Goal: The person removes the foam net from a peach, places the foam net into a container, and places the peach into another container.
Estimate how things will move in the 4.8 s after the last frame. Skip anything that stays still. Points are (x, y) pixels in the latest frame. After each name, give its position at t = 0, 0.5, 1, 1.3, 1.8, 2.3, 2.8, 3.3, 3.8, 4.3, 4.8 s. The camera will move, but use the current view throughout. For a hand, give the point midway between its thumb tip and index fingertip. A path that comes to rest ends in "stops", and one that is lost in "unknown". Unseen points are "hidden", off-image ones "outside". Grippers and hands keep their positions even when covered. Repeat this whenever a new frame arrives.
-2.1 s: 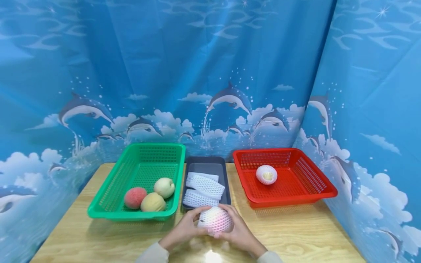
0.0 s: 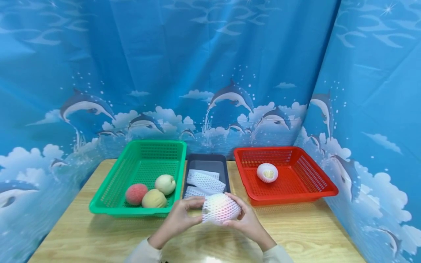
pink peach: (222, 208) (221, 209) (215, 208) (211, 209) (209, 210) (207, 209) (204, 208) (197, 205) (184, 201) (169, 193) (153, 181)
white foam net: (220, 208) (220, 210) (218, 209) (216, 210) (216, 210) (216, 209) (221, 206) (225, 198) (225, 174) (217, 162) (215, 161)
left hand: (206, 210) (207, 210) (207, 208) (209, 209) (207, 211) (203, 209) (204, 207) (198, 204) (185, 199) (169, 190) (153, 178)
right hand: (224, 208) (224, 208) (223, 207) (222, 208) (223, 208) (226, 208) (230, 203) (235, 195) (235, 175) (227, 164) (224, 160)

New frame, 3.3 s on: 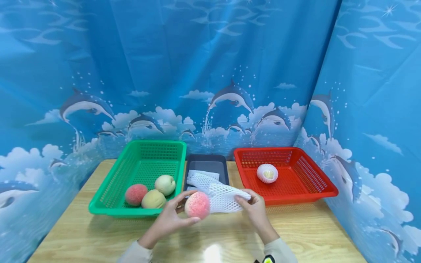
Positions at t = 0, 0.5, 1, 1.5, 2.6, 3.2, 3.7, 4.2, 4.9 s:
pink peach: (197, 206) (184, 202) (170, 194) (154, 181) (146, 173) (146, 176) (147, 180) stops
white foam net: (225, 199) (225, 175) (217, 162) (215, 161) (207, 165) (205, 166) (206, 167) (207, 166) (210, 161)
left hand: (198, 205) (185, 200) (169, 191) (153, 179) (146, 168) (147, 171) (143, 179) stops
right hand: (235, 196) (235, 175) (227, 165) (224, 160) (217, 165) (214, 170) (213, 171) (216, 170) (218, 168)

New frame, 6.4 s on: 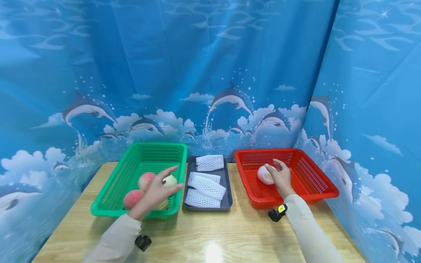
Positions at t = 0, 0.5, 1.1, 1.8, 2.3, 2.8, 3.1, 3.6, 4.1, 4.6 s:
pink peach: (266, 175) (266, 174) (265, 174) (264, 177) (265, 175) (264, 168) (263, 167) (252, 173) (234, 191) (217, 206)
white foam net: (265, 175) (266, 174) (265, 174) (263, 180) (263, 178) (263, 170) (261, 169) (250, 175) (232, 193) (217, 208)
left hand: (180, 175) (200, 188) (208, 197) (209, 199) (209, 199) (208, 197) (209, 197) (211, 197) (213, 197) (213, 204)
right hand: (270, 162) (267, 169) (265, 173) (263, 176) (263, 173) (264, 165) (261, 163) (249, 170) (230, 187) (216, 201)

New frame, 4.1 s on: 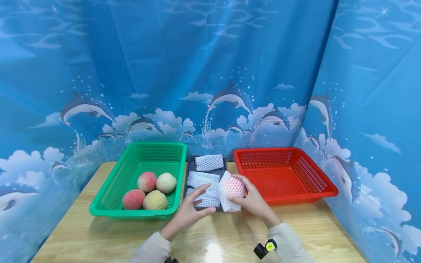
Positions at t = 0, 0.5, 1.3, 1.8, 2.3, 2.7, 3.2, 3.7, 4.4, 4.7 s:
pink peach: (233, 190) (217, 205) (214, 211) (215, 217) (215, 221) stops
white foam net: (231, 192) (217, 207) (214, 214) (213, 220) stops
left hand: (212, 197) (212, 203) (209, 208) (210, 214) (207, 218) (211, 222) (210, 217) stops
right hand: (229, 186) (216, 201) (217, 203) (219, 212) (221, 217) (220, 219) (223, 221) stops

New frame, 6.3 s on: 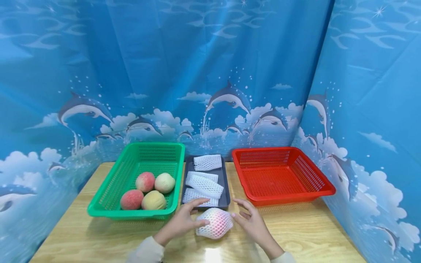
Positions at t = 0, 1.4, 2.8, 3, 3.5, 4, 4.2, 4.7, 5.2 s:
left hand: (209, 212) (174, 198) (201, 206) (206, 210) (211, 220) stops
right hand: (232, 207) (257, 194) (233, 206) (228, 209) (219, 217) (216, 220) (216, 221) (215, 221) (217, 218)

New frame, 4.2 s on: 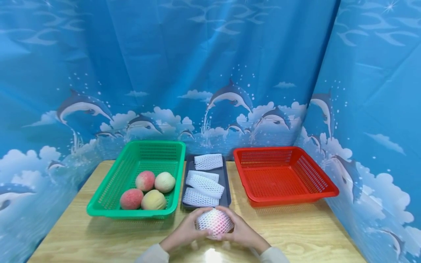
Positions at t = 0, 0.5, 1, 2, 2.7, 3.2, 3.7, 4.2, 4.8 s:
pink peach: (215, 224) (215, 223) (217, 220) (227, 203) (225, 204) (222, 206) (219, 207) (214, 208) (209, 210)
white foam net: (214, 223) (214, 223) (216, 220) (223, 203) (221, 203) (219, 206) (218, 207) (215, 208) (212, 210)
left hand: (212, 221) (211, 221) (213, 218) (200, 198) (202, 206) (202, 203) (206, 207) (208, 208) (206, 213)
right hand: (216, 222) (216, 221) (218, 219) (228, 202) (226, 202) (223, 204) (222, 204) stops

